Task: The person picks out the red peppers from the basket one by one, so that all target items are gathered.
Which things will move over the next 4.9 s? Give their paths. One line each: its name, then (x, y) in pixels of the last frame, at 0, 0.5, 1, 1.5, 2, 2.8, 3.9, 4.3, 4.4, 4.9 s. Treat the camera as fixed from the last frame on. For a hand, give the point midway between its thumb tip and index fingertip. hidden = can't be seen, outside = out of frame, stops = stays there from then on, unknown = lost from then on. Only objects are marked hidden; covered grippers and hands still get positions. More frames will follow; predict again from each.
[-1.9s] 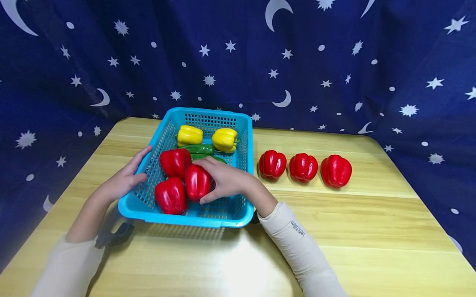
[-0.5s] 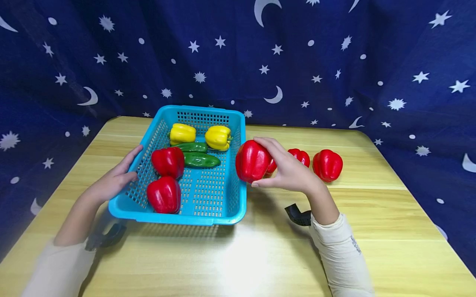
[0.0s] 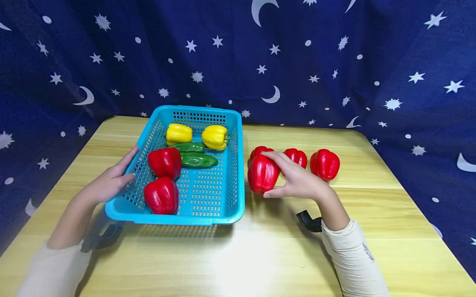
red bell pepper: (263, 174) (263, 183) (260, 187) (259, 190) (262, 191) (262, 195) (244, 208) stops
right hand: (268, 176) (266, 184) (263, 189) (264, 192) (267, 192) (268, 193) (271, 176) (256, 158) (248, 154) (189, 139)

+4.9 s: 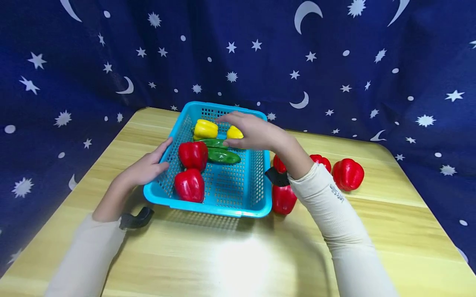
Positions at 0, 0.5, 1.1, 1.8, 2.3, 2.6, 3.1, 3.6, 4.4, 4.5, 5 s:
red bell pepper: (190, 186) (190, 186) (186, 186) (185, 185) (186, 185) (190, 185) (196, 180) (203, 173) (228, 165) (233, 163) (256, 158)
right hand: (226, 134) (195, 172) (193, 187) (189, 185) (190, 185) (194, 185) (199, 180) (207, 173) (234, 165) (238, 164) (263, 158)

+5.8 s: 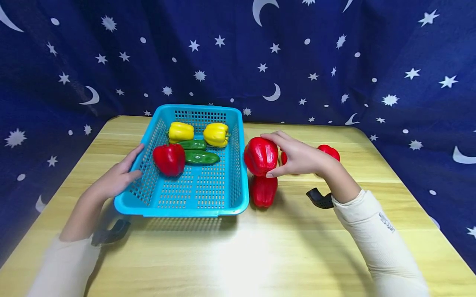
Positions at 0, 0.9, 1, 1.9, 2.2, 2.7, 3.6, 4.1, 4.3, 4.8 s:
red bell pepper: (261, 156) (295, 170) (295, 171) (302, 182) (301, 184) (299, 186) stops
right hand: (269, 157) (303, 172) (305, 174) (310, 186) (309, 189) (307, 190) stops

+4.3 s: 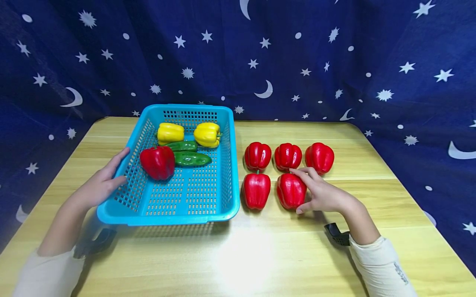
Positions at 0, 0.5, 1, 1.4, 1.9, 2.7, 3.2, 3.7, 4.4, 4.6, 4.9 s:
right hand: (299, 192) (299, 192) (300, 191) (301, 190) (300, 187) (273, 160) (218, 143) (161, 146) (160, 166) stops

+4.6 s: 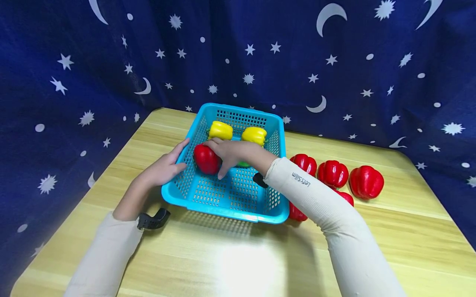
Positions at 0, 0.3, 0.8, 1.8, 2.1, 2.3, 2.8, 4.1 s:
red bell pepper: (207, 159) (206, 166) (204, 167) (205, 163) (209, 160) (211, 158) (220, 154) (262, 152)
right hand: (213, 160) (213, 163) (209, 163) (209, 163) (213, 160) (215, 158) (224, 153) (270, 153)

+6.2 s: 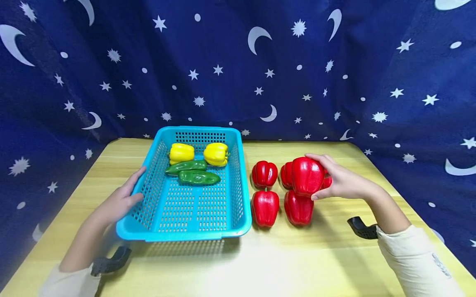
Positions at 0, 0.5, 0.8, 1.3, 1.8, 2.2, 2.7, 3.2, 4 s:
red bell pepper: (307, 176) (329, 187) (334, 195) (334, 205) stops
right hand: (315, 178) (337, 191) (343, 199) (342, 209) (340, 212) (340, 212) (340, 210) (343, 208) (348, 207)

